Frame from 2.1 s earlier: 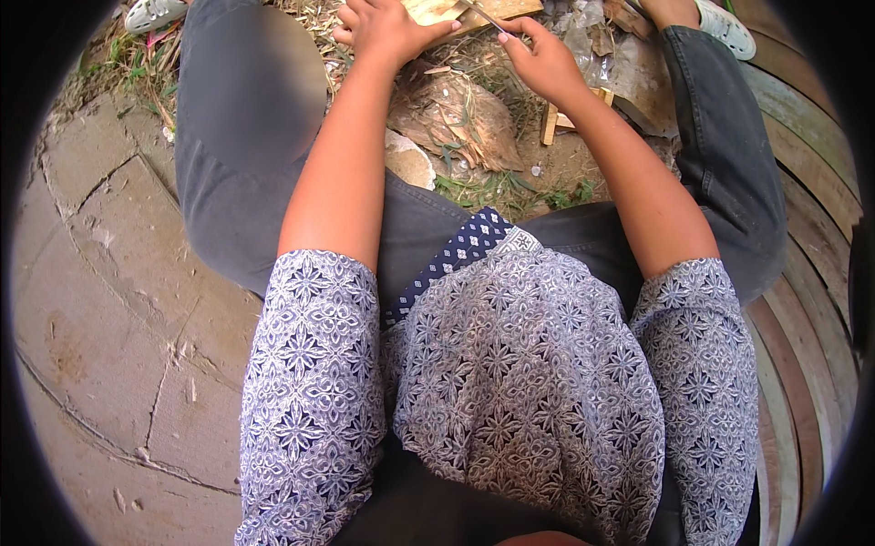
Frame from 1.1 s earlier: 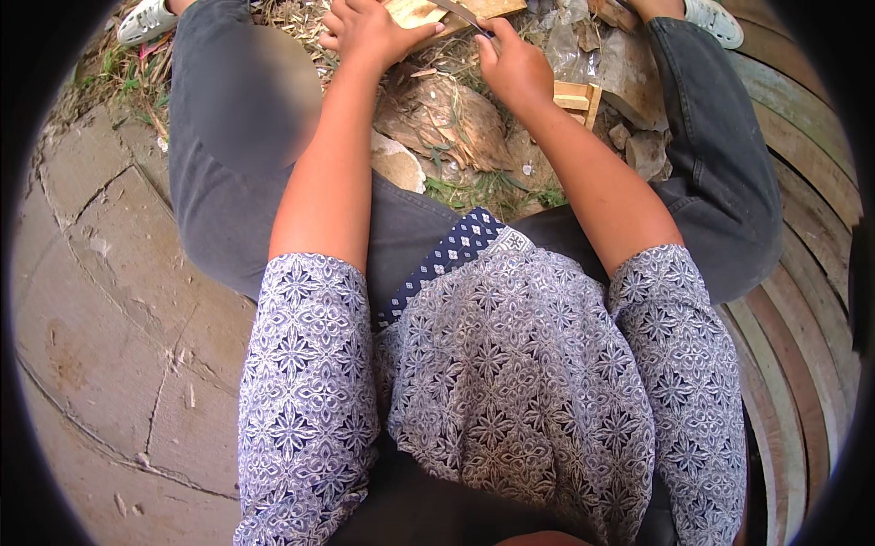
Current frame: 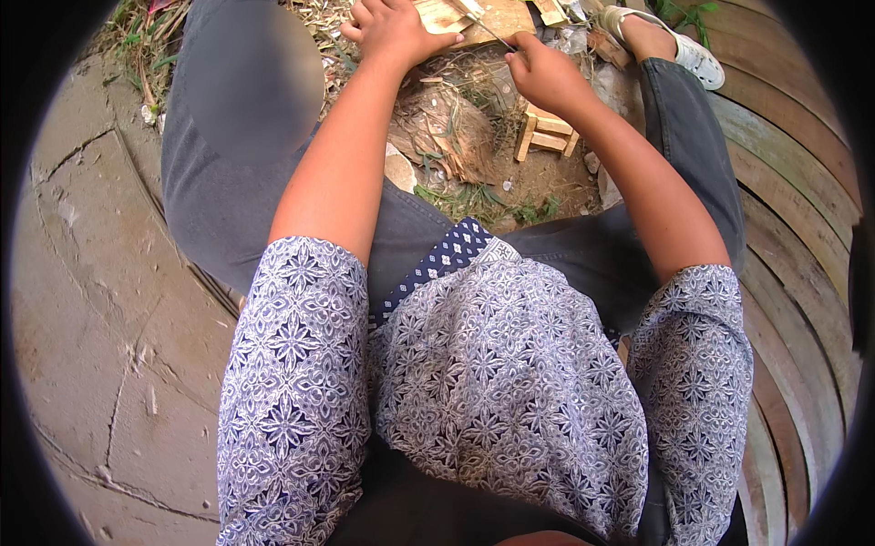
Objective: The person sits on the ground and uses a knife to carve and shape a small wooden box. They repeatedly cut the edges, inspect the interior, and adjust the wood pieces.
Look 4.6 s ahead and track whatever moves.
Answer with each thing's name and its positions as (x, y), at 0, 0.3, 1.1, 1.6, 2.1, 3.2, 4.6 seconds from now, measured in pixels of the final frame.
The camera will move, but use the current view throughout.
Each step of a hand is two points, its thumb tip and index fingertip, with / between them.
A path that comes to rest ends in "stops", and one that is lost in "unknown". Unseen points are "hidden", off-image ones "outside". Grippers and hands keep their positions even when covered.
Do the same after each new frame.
right hand: (507, 56)/(510, 44) (505, 54)/(510, 43) (494, 65)/(503, 55) (512, 62)/(515, 55) (508, 64)/(512, 55) (493, 63)/(500, 52) (487, 48)/(497, 36)

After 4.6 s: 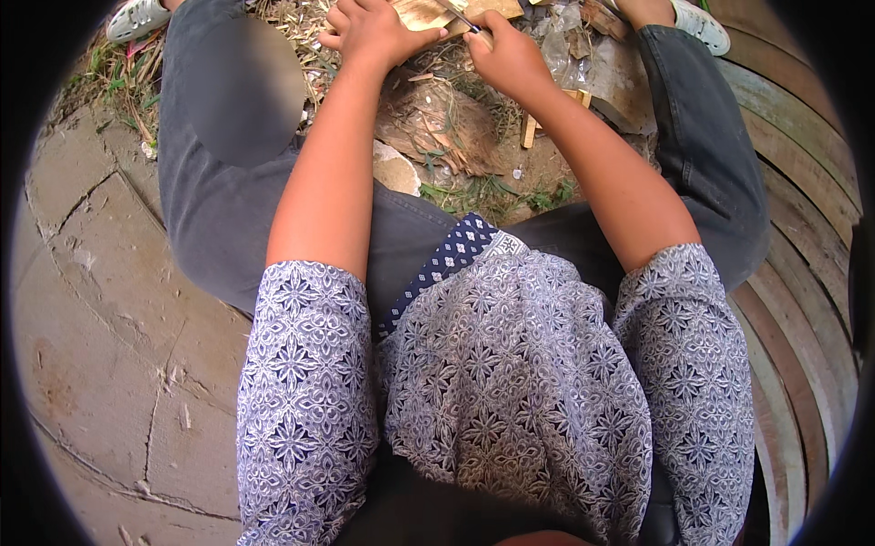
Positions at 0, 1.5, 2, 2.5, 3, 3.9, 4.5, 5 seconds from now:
curved knife with wooden handle: (472, 26) (488, 49) (481, 44) (469, 38) (518, 27) (456, 18) (495, 34) (500, 33)
right hand: (469, 38)/(477, 24) (486, 61)/(483, 44) (483, 62)/(480, 40) (472, 57)/(471, 34) (502, 39)/(505, 21) (459, 34)/(459, 18) (496, 44)/(493, 34) (501, 40)/(501, 28)

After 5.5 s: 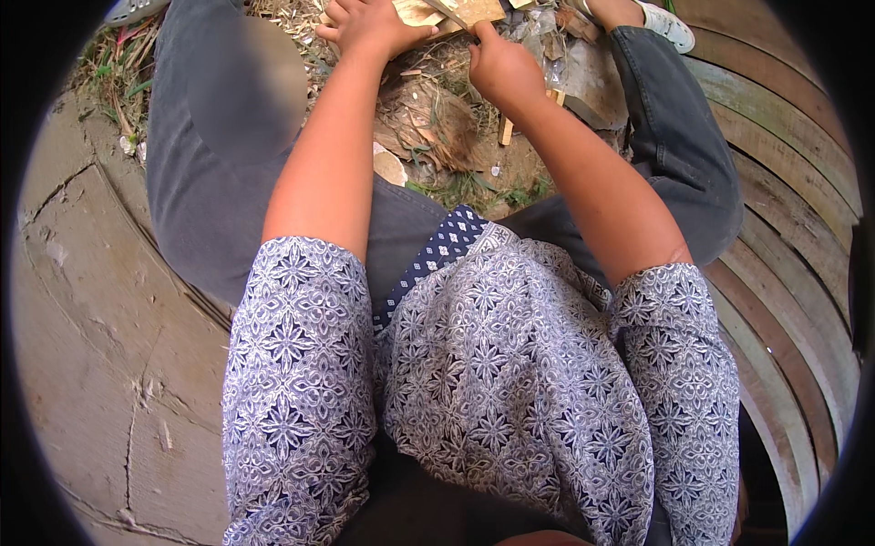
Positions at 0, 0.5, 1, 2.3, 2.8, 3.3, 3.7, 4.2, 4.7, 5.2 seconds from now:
curved knife with wooden handle: (473, 35) (489, 42) (483, 45) (485, 27) (510, 48) (490, 19) (482, 18) (484, 27) (485, 35) (485, 38)
small square wooden box: (416, 7) (414, 4) outside (423, 9) outside outside outside outside (370, 15) (372, 23)
left hand: (430, 31)/outside (430, 33)/outside (427, 32)/outside (430, 32)/outside (381, 26)/outside outside (341, 20)/outside (330, 18)/(324, 8) (302, 28)/(313, 21) (348, 29)/(335, 30)
right hand: (473, 49)/(477, 36) (490, 51)/(492, 39) (480, 56)/(480, 43) (486, 33)/(484, 28) (510, 57)/(504, 52) (487, 33)/(478, 30) (479, 29)/(471, 26) (482, 37)/(476, 34) (481, 42)/(475, 44) (481, 41)/(473, 48)

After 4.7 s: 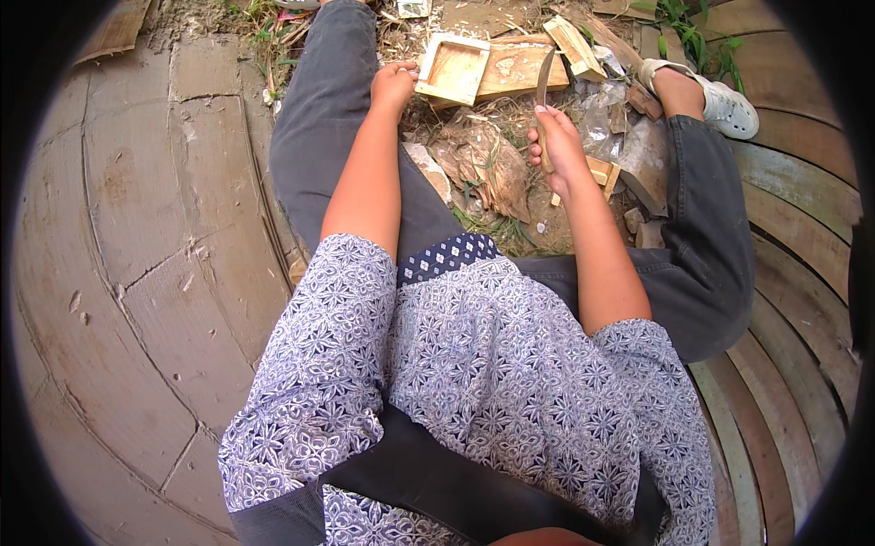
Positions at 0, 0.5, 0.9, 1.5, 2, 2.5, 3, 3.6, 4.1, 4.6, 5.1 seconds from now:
curved knife with wooden handle: (540, 104) (540, 106) (535, 109) (543, 109) (591, 102) (600, 93) (602, 89) (595, 86) (592, 93) (617, 105) (591, 107)
wooden box with overhanging edge: (574, 48) (574, 48) (574, 48) (574, 48) (576, 44) outside (538, 22) (559, 36) (548, 46) (568, 58) (535, 77)
left hand: (403, 69)/(412, 66) (438, 80)/(428, 79) (431, 78)/(427, 83) (414, 71)/(413, 63) (556, 69)/(580, 51) outside (474, 30)/(490, 29) (496, 51)/(505, 44) (483, 55)/(505, 53) outside outside
right hand: (535, 108)/(532, 110) (535, 108)/(530, 114) (528, 112)/(523, 117) (537, 108)/(533, 117) (582, 92)/(570, 105) (590, 80)/(577, 93) (581, 70)/(578, 80) (580, 71)/(571, 80) (578, 77)/(574, 83) (605, 87)/(603, 97) (566, 91)/(575, 103)

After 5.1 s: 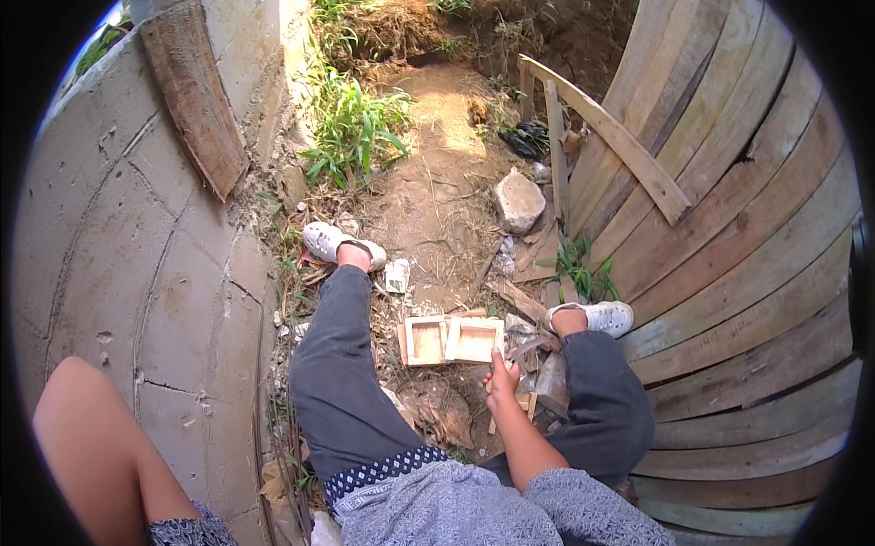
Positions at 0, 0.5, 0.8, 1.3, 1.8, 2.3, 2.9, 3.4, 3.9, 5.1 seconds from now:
curved knife with wooden handle: (513, 356) (503, 359) (495, 366) (499, 364) (504, 357) (536, 345) (516, 339) (501, 324) stops
wooden box with overhanging edge: (476, 340) (467, 340) (460, 351) (464, 349) (467, 340) (501, 331) (479, 329) (465, 318) (459, 316) (456, 315)
left hand: (367, 216)/(354, 211) (368, 210)/(355, 207) (369, 215)/(358, 213) (370, 211)/(360, 210) (341, 191)/(334, 187) (412, 339)/(398, 316) (439, 319)/(427, 304) (432, 305)/(442, 301) (427, 306)/(436, 300) (429, 302)/(438, 307)
right hand: (496, 348)/(501, 356) (485, 347)/(490, 354) (476, 356)/(485, 363) (481, 356)/(488, 364) (489, 346)/(494, 355) (519, 337)/(525, 346) (504, 335)/(505, 342) (500, 325)/(491, 330) (494, 325)/(492, 325) (493, 325)/(487, 326)

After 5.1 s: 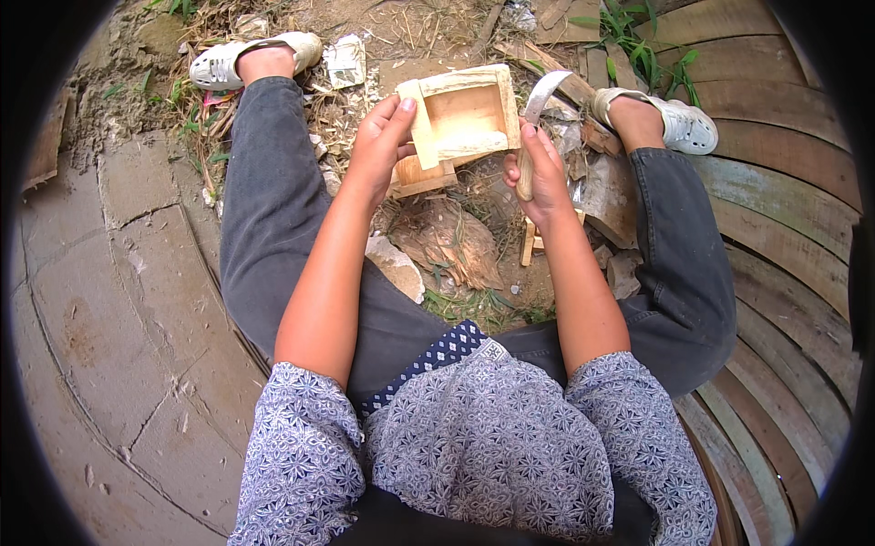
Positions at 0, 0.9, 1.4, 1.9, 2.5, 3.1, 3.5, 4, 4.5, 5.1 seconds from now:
curved knife with wooden handle: (529, 121) (529, 124) (528, 123) (550, 123) (561, 117) (565, 114) (553, 117) (552, 116) (573, 119) (601, 132)
small square wooden box: (420, 172) (420, 172) (420, 172) (420, 172) (420, 172) (420, 172) (420, 172) (420, 172) (420, 172) (455, 183)
wooden box with overhanging edge: (461, 115) (459, 117) (454, 119) (474, 128) (484, 136) (485, 129) (484, 123) (483, 123) (505, 128) (533, 129)
left hand: (407, 99)/(425, 100) (405, 99)/(421, 98) (403, 100)/(415, 101) (435, 110)/(437, 108) (441, 125)/(441, 125) (452, 134)/(460, 120) (452, 127)/(460, 115) (451, 126)/(460, 114) (475, 145)/(475, 111) (424, 177)/(414, 158)
right hand: (526, 124)/(512, 121) (523, 128)/(509, 122) (525, 125)/(507, 122) (538, 126)/(526, 120) (550, 117)/(536, 115) (555, 111)/(540, 113) (535, 121)/(530, 116) (534, 121)/(529, 115) (562, 115)/(550, 116) (578, 115)/(578, 119)

